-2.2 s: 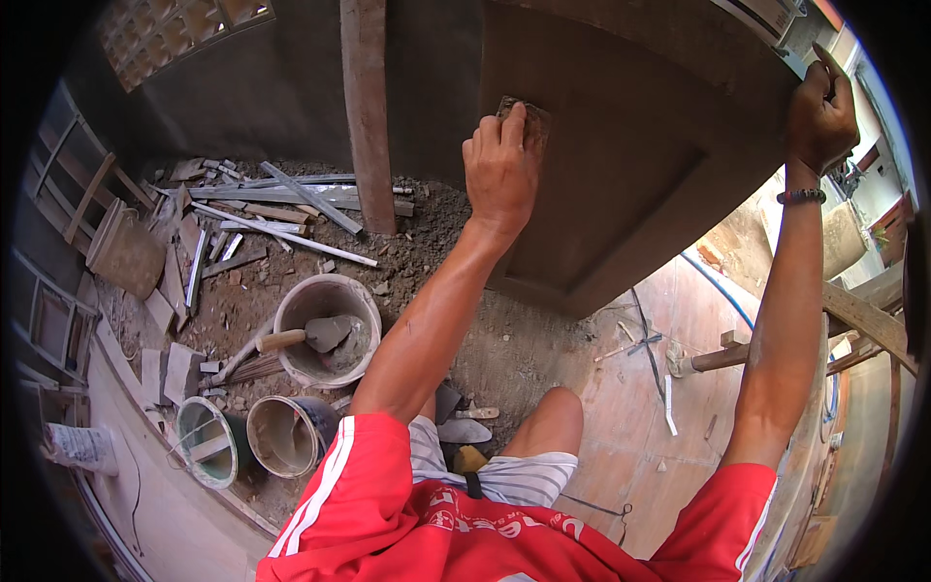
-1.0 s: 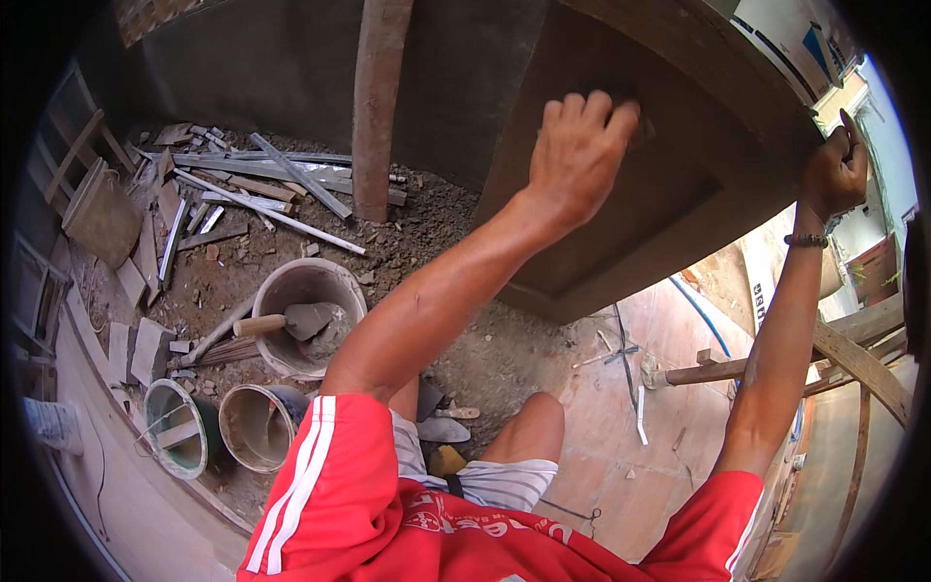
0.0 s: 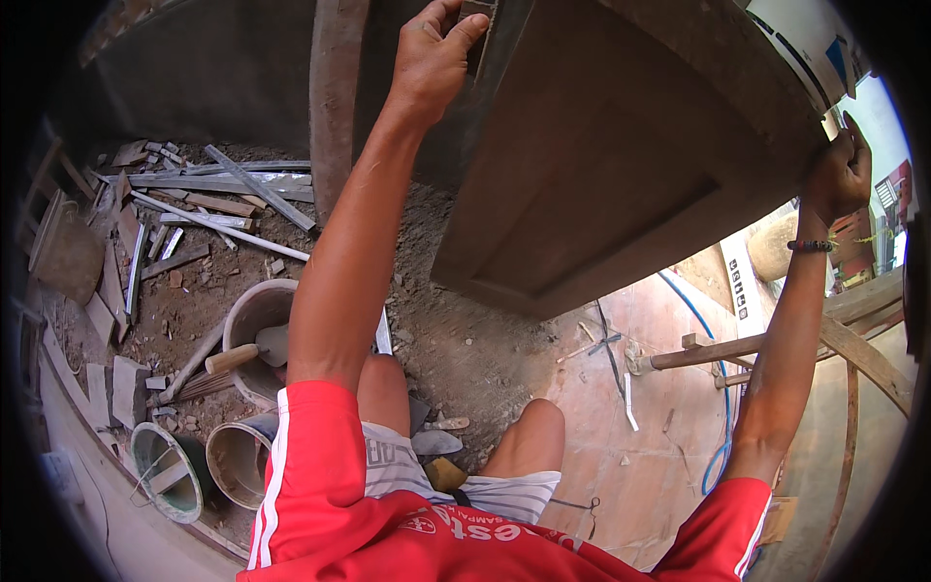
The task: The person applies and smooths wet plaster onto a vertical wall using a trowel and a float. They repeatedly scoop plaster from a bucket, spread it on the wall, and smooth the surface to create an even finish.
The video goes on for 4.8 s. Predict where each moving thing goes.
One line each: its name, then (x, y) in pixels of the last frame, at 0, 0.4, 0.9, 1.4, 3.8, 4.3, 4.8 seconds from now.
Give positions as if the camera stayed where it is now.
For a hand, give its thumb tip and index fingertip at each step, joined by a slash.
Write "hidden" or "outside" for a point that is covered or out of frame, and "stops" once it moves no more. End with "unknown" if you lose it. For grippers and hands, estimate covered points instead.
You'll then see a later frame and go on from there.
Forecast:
small rectangular wooden plaster float: (479, 29) (508, 48) (544, 19) (536, 32) (248, 462) (245, 467) (250, 321)
left hand: (487, 17)/(485, 3) (499, 35)/(486, 20) (535, 20)/outside (530, 25)/(520, 7) (234, 451)/(237, 449) (232, 468)/(216, 448) (234, 322)/(239, 283)
right hand: (849, 134)/(847, 115) (863, 141)/(864, 124) (883, 160)/(878, 147) (882, 162)/(876, 141) unknown

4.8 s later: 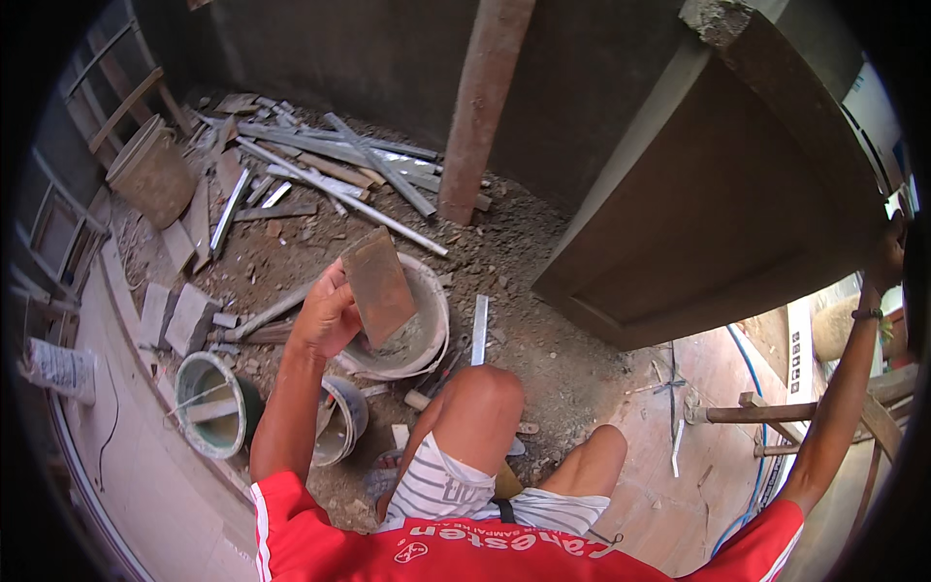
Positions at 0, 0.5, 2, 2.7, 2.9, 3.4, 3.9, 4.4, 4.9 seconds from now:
small rectangular wooden plaster float: (378, 287) (560, 148) (681, 78) (648, 78) (663, 90) (637, 106) (619, 91) (659, 115) (720, 190)
left hand: (366, 282)/(371, 249) (540, 156)/(561, 136) (659, 79)/(685, 64) (635, 80)/(646, 60) (650, 93)/(658, 58) (638, 94)/(638, 72) (619, 78)/(605, 62) (661, 114)/(637, 87) (702, 198)/(713, 168)

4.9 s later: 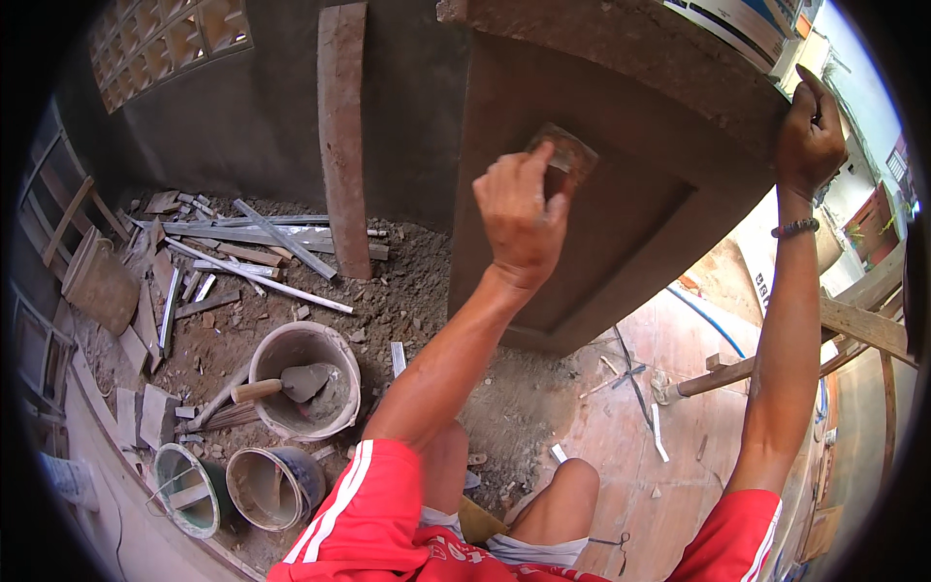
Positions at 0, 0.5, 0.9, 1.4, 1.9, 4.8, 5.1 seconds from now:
small rectangular wooden plaster float: (561, 160) (540, 163) (537, 179) (533, 134) (491, 161) (504, 131) (505, 118)
left hand: (547, 176)/(540, 139) (536, 181)/(525, 141) (529, 190)/(519, 154) (535, 139)/(518, 102) (492, 174)/(475, 138) (516, 150)/(498, 121) (513, 130)/(495, 99)

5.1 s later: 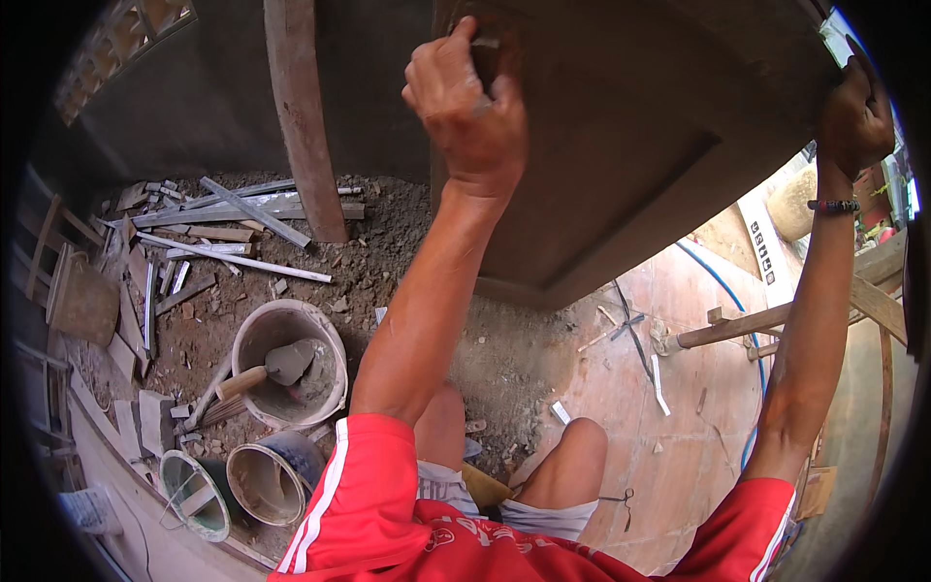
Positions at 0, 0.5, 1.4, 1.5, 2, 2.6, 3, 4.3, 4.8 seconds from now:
small rectangular wooden plaster float: (489, 52) (497, 56) (513, 52) outside outside (481, 140) (488, 126) (450, 296) (357, 336)
left hand: (499, 66)/(475, 30) (505, 73)/(480, 39) (519, 48)/(498, 18) (509, 11)/outside (514, 18)/outside (487, 151)/(468, 121) (503, 137)/(481, 103) (448, 296)/(432, 284) (338, 335)/(327, 319)

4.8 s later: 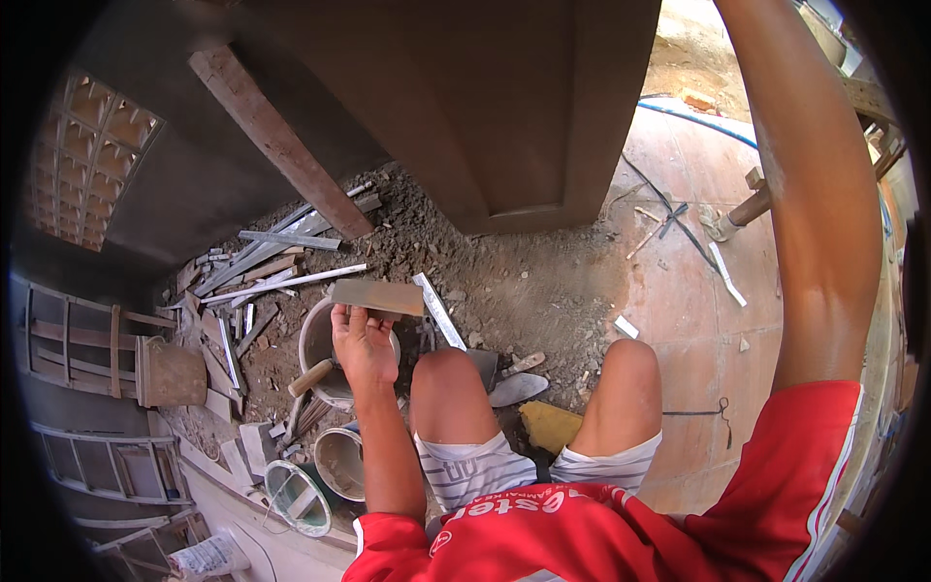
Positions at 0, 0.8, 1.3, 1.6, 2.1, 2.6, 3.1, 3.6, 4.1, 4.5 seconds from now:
small rectangular wooden plaster float: (378, 298) (483, 373) (457, 406) (457, 401) (486, 79) (496, 143) (544, 113) (548, 117) (538, 17) (547, 61)
left hand: (359, 301)/(350, 292) (464, 384)/(449, 351) (421, 424)/(416, 382) (417, 398)/(396, 354) (430, 409)/(397, 361) (410, 411)/(375, 368) (412, 409)/(385, 364) (428, 400)/(406, 357) (431, 393)/(408, 351) (426, 391)/(408, 349)

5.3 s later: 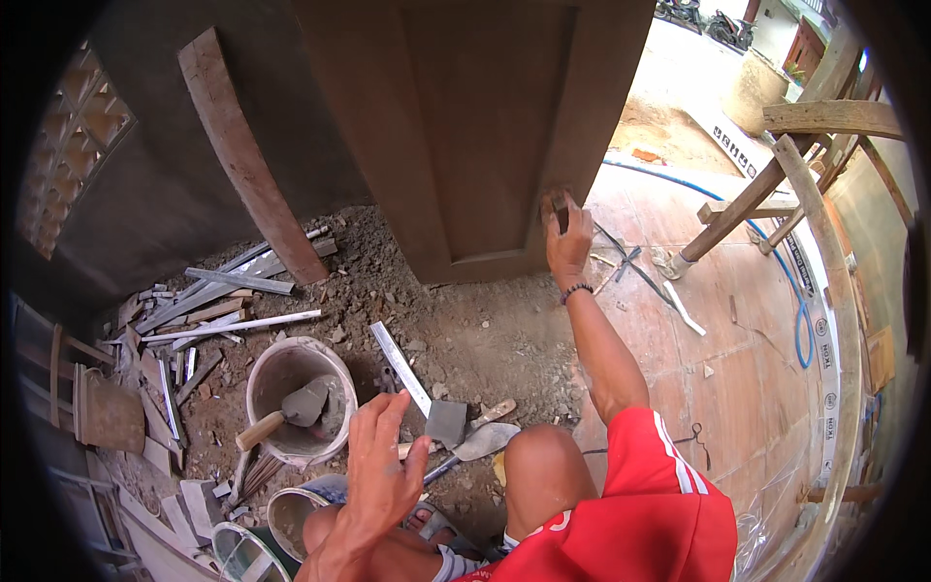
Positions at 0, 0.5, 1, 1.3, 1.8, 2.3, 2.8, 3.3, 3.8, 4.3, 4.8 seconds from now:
small rectangular wooden plaster float: (556, 212) (592, 108) (548, 286) (531, 277) (562, 239) (508, 281) (465, 278) (400, 286) (496, 285) (540, 267) (518, 347)
left hand: (418, 446)/(403, 396) (409, 450)/(396, 403) (400, 486)/(380, 434) (391, 517)/(361, 467) (388, 532)/(356, 485) (390, 543)/(353, 497) (382, 559)/(338, 514) (374, 559)/(320, 519) (376, 555)/(330, 518) (389, 560)/(342, 521) outside/(463, 543)
right hand: (554, 216)/(567, 194) (583, 110)/(606, 99) (551, 286)/(556, 284) (533, 276)/(537, 276) (563, 245)/(568, 242) (513, 280)/(516, 280) (467, 276)/(471, 278) (403, 283)/(413, 283) (499, 284)/(502, 283) (552, 268)/(554, 264) (530, 345)/(524, 326)

